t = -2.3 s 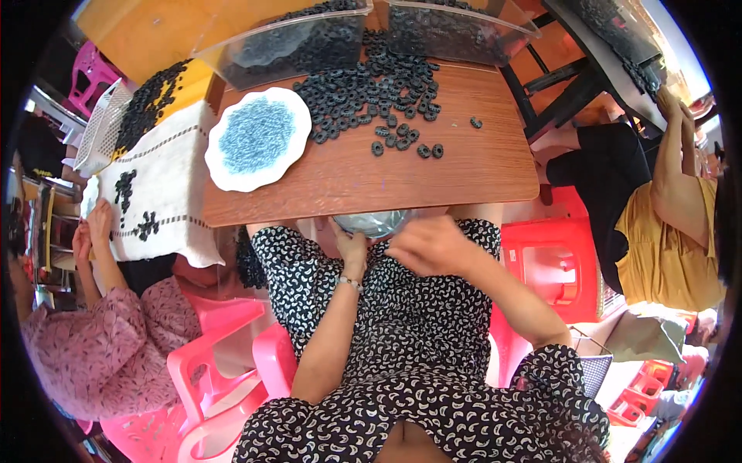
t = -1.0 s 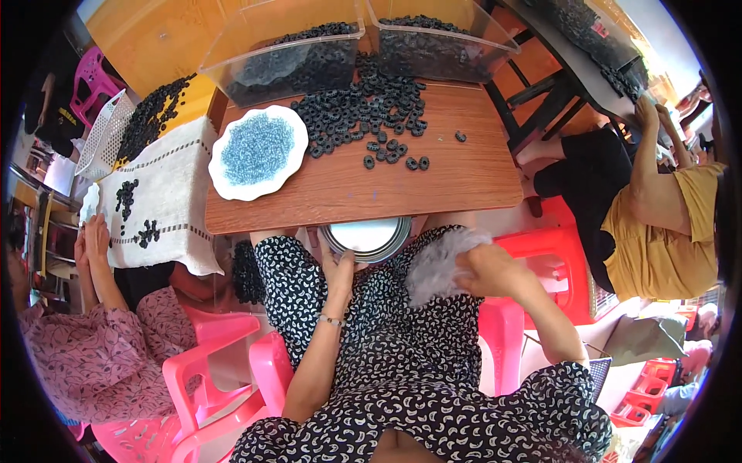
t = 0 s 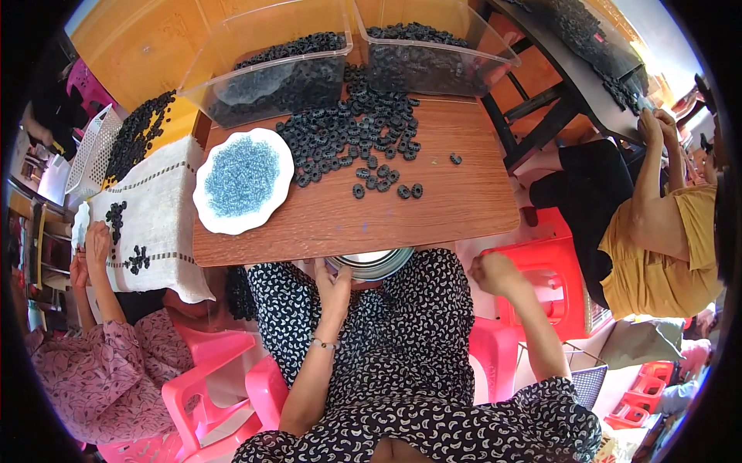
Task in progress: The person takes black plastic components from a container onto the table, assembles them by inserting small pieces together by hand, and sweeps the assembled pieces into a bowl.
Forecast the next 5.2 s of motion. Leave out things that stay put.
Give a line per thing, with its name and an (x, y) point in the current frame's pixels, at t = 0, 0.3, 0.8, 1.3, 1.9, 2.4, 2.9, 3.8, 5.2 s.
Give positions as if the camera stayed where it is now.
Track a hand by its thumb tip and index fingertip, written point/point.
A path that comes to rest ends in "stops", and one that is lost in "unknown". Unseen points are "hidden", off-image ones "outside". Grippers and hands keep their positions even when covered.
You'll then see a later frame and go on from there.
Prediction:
round metal bowl: (370, 262) (372, 260) (370, 262) (376, 261) (369, 260) (350, 262) (359, 262) (346, 266) (358, 269)
pile of black plastic rings: (354, 133) (354, 133) (354, 133) (358, 132) (346, 148) (340, 158) (329, 162) (327, 168) (336, 187)
left hand: (346, 267)/(327, 244) (350, 267)/(331, 241) (351, 264)/(332, 241) (353, 266)/(340, 246) (347, 264)/(333, 242) (343, 263)/(322, 238) (340, 264)/(326, 241) (334, 271)/(314, 246) (329, 275)/(319, 249)
right hand: (475, 275)/(476, 272) (430, 223)/(445, 182) (368, 223)/(393, 173) (408, 93)/(407, 95) (371, 164)/(386, 147) (352, 221)/(370, 190) (343, 186)/(344, 164) (340, 225)/(344, 198) (312, 143)/(302, 140)

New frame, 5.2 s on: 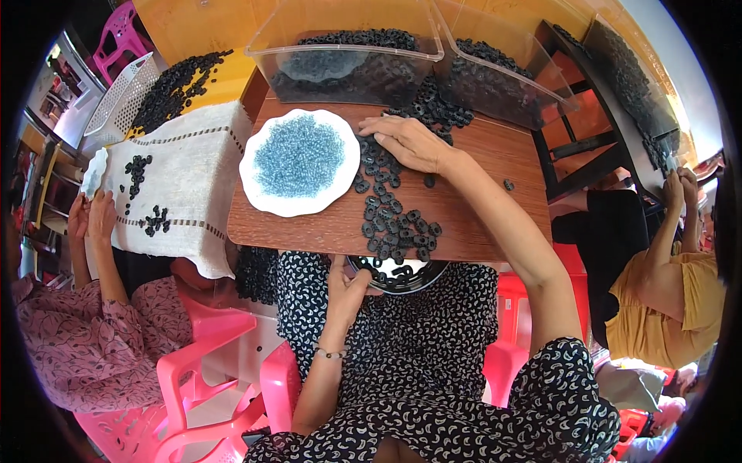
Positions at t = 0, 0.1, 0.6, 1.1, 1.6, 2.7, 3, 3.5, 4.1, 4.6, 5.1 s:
round metal bowl: (395, 271) (396, 273) (396, 271) (375, 269) (399, 271) (358, 267) (358, 267) (378, 270) (372, 271) (348, 269) (379, 271)
pile of black plastic rings: (386, 185) (387, 187) (396, 183) (396, 179) (397, 174) (384, 185) (382, 187) (378, 196) (369, 206) stops
left hand: (367, 272)/(359, 244) (367, 272)/(359, 244) (367, 272)/(354, 239) (367, 272)/(354, 239) (368, 272)/(356, 240) (349, 272)/(330, 238) (349, 272)/(329, 237) (349, 274)/(330, 240) stops
right hand: (379, 138)/(368, 132) (387, 142)/(375, 136) (432, 193)/(428, 164) (392, 268)/(409, 223) (442, 141)/(444, 124) (379, 269)/(405, 225) (380, 283)/(389, 236) (377, 181)/(368, 143) (385, 220)/(381, 192) (367, 276)/(367, 240) (421, 170)/(413, 155)

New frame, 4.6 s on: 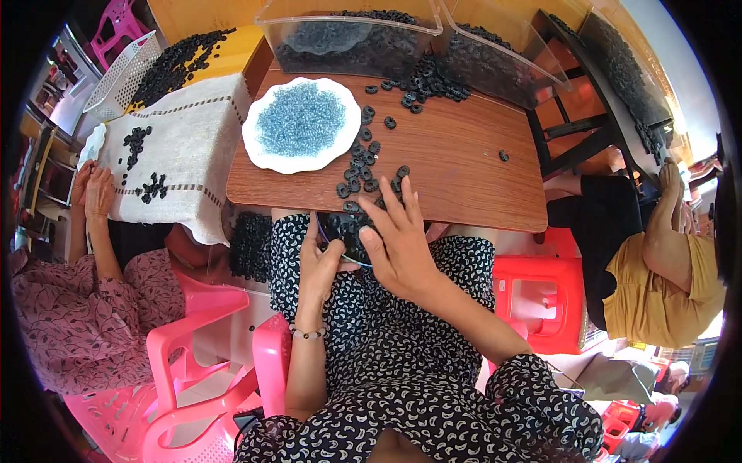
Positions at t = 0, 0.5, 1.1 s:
round metal bowl: (345, 235) (376, 238) (377, 240)
right hand: (366, 234)/(366, 200) (422, 129)/(413, 118) (409, 90)/(411, 81)

